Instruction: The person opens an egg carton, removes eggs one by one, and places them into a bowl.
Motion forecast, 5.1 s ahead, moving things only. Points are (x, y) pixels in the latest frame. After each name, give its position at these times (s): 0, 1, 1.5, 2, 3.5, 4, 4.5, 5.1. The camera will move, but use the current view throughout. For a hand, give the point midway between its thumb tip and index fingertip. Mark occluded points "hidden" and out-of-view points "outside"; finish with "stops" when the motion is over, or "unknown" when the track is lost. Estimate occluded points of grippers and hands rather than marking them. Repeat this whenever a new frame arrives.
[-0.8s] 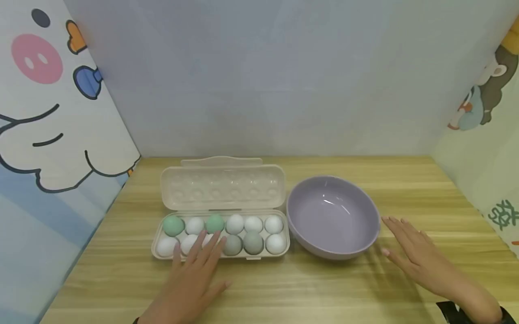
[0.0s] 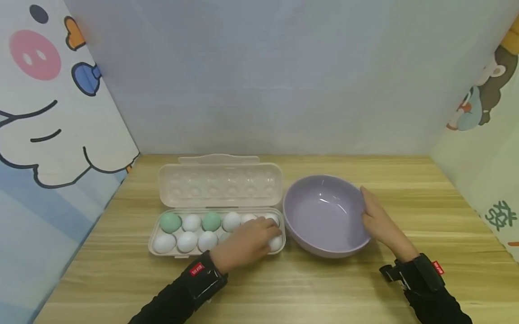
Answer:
white egg: (275, 242) (315, 205) (325, 213) (326, 217) (331, 212) stops
white egg: (272, 220) hidden hidden hidden (274, 219) (293, 203) (329, 198) (333, 216)
left hand: (272, 234) (307, 201) (315, 210) (316, 216) (270, 215) (286, 203) (323, 199) (328, 213)

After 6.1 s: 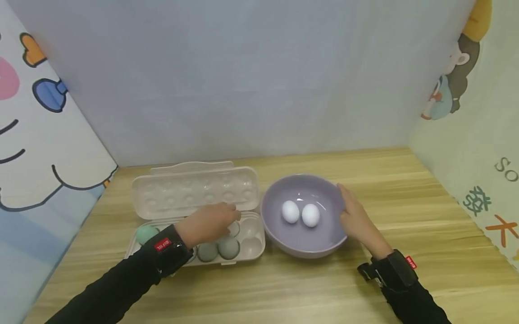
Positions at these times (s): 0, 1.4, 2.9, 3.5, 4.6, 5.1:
white egg: (233, 229) (262, 212) (286, 229) (277, 228) stops
grey-green egg: (229, 248) (229, 248) hidden (227, 250) (286, 211) (307, 226)
left hand: (231, 221) (256, 207) (283, 218) (228, 241) (278, 210) (297, 223)

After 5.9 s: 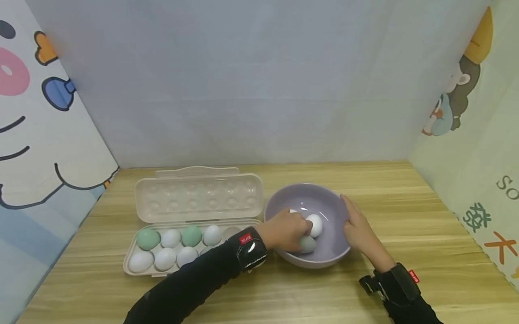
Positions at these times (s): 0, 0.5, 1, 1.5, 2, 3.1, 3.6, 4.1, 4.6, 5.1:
white egg: (212, 235) (212, 235) (214, 234) (224, 224) (276, 210) (300, 210) (297, 216) stops
grey-green egg: hidden (209, 257) (209, 257) (209, 257) (209, 257) (209, 257) (209, 257) (209, 257) (212, 256) (225, 232)
left hand: (301, 238) (240, 212) (213, 232) (221, 222) (275, 206) (292, 207) (292, 206) (225, 222) (217, 251) (225, 233)

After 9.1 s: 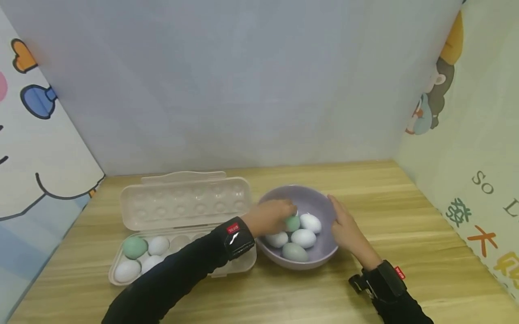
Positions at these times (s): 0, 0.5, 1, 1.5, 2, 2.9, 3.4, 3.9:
white egg: (174, 264) (174, 264) (174, 264) (176, 262) (240, 219) (291, 232) (295, 236) (292, 236)
left hand: (287, 219) (286, 218) (205, 227) (179, 257) (238, 221) (287, 228) (291, 234) (263, 213)

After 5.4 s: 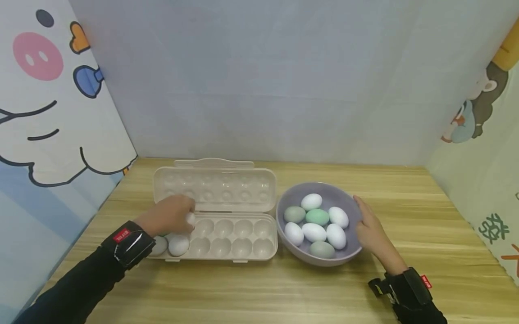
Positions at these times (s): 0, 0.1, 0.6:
white egg: (189, 219) (193, 214) (229, 204)
left hand: (192, 218) (196, 213) (229, 203)

